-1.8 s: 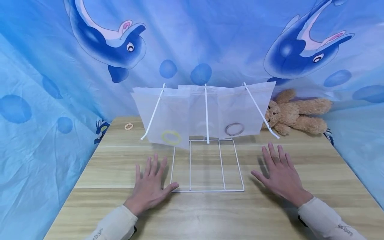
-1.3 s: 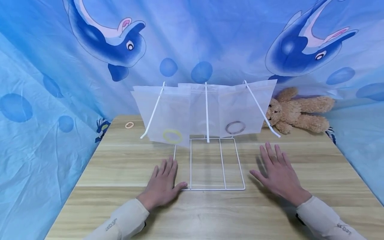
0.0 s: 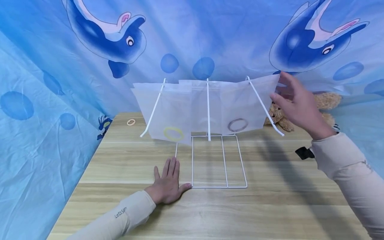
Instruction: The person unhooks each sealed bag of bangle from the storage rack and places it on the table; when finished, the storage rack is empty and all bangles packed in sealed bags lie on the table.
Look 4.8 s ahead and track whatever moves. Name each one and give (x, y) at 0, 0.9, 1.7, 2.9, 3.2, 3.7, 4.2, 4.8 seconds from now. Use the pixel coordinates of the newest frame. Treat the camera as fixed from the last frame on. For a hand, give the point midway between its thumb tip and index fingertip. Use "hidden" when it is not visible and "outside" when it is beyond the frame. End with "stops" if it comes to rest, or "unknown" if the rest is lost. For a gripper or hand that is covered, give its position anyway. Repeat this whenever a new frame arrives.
sealed bag with dark bangle: (246, 106) (246, 106) (251, 114) (259, 134) (264, 138) (271, 152) (284, 165) (289, 179)
right hand: (276, 81) (272, 83) (279, 89) (294, 107) (300, 112) (313, 124) (335, 131) (318, 145)

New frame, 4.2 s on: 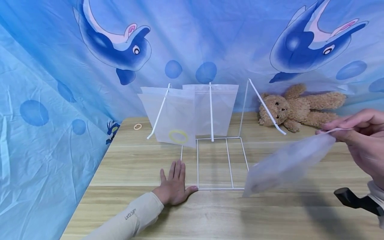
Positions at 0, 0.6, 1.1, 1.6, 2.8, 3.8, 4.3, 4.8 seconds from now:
sealed bag with dark bangle: (287, 164) (294, 177) (280, 165) (277, 162) (275, 161) (278, 166) stops
right hand: (335, 129) (321, 144) (301, 134) (287, 132) (283, 130) (262, 117) (247, 106) (237, 95)

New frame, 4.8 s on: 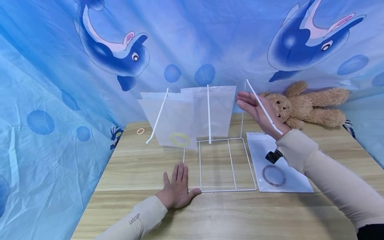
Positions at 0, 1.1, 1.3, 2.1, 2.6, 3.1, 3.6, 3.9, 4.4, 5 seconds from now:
sealed bag with white bangle: (210, 112) (211, 113) (212, 116) (211, 125) (212, 135) (212, 141) (212, 148) (213, 152) (214, 156) (215, 159)
right hand: (236, 96) (226, 95) (228, 98) (231, 106) (232, 114) (234, 120) (236, 125) (237, 127) (240, 130) (240, 132)

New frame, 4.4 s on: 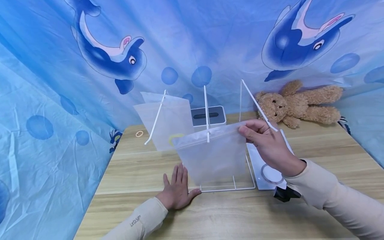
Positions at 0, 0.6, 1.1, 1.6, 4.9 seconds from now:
sealed bag with white bangle: (212, 155) (213, 158) (213, 161) (218, 165) hidden
right hand: (236, 129) (237, 130) (238, 132) (245, 132) unknown

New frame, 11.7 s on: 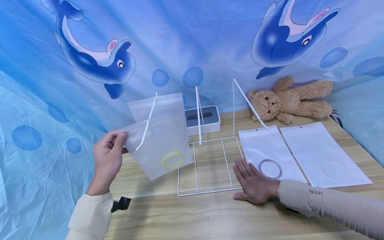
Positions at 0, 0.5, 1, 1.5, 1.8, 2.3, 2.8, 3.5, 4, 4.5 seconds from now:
sealed bag with yellow bangle: (157, 148) (157, 157) (154, 167) (151, 186) (156, 201) (149, 183) (152, 184) (153, 183) (154, 178) (155, 177)
left hand: (121, 133) (118, 142) (113, 152) (111, 164) (123, 170) (122, 163) (127, 155) (133, 153) (135, 151) (137, 151)

